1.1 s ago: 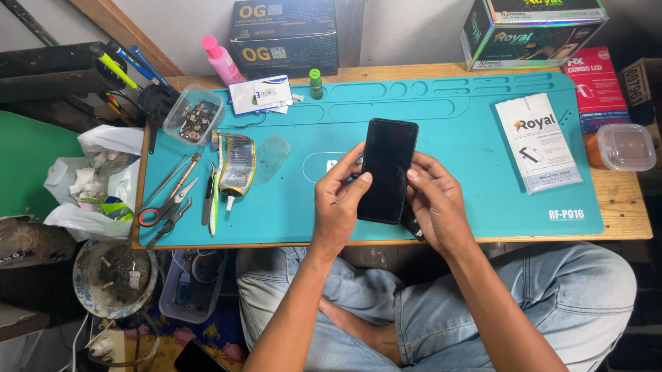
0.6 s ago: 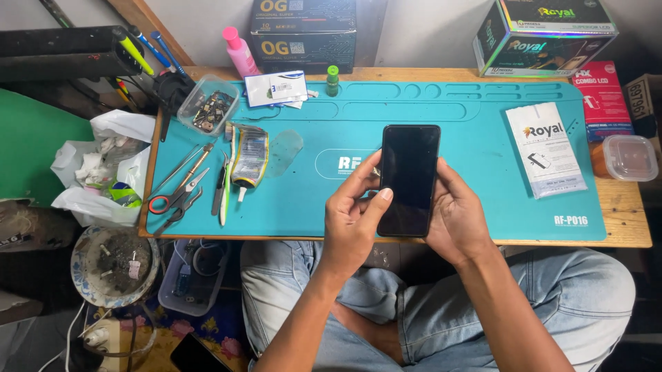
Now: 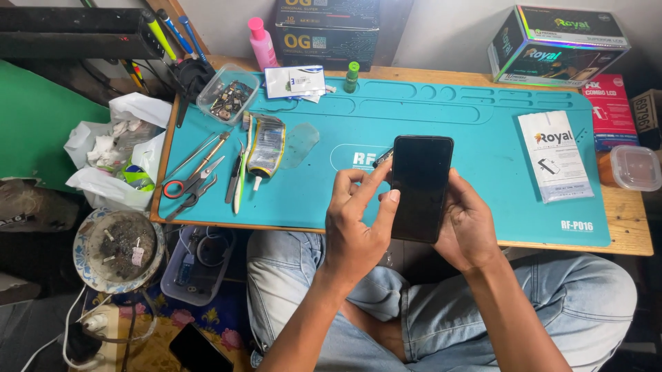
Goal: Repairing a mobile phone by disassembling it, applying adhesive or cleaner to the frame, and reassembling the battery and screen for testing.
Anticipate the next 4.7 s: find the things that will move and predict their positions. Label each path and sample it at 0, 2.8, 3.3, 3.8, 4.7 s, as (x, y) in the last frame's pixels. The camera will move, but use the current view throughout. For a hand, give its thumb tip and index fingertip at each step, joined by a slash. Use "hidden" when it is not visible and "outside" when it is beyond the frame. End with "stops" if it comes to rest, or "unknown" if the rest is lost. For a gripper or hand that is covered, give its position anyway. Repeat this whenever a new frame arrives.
black smartphone: (419, 188) hidden hidden (396, 169) (406, 165)
neon yellow charging cable: hidden outside outside (200, 329) (235, 326)
left hand: (396, 190)/(394, 156) outside outside (353, 256)/(361, 236) (374, 236)/(381, 237)

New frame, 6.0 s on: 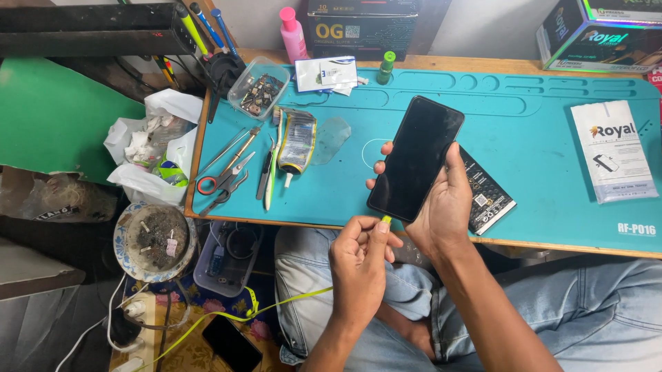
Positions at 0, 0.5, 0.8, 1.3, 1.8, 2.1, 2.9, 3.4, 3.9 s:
black smartphone: (416, 159) (395, 158) (395, 156) (393, 159) stops
neon yellow charging cable: (253, 312) (281, 305) (275, 302) (328, 286) stops
left hand: (385, 228)/(390, 233) (356, 167)/(362, 157) (344, 160)/(362, 157) (359, 169)/(362, 160) (363, 172)/(365, 164) stops
right hand: (455, 145)/(410, 127) (433, 137)/(393, 132) (429, 138)/(391, 131) (430, 143)/(396, 134) (432, 145)/(396, 136) stops

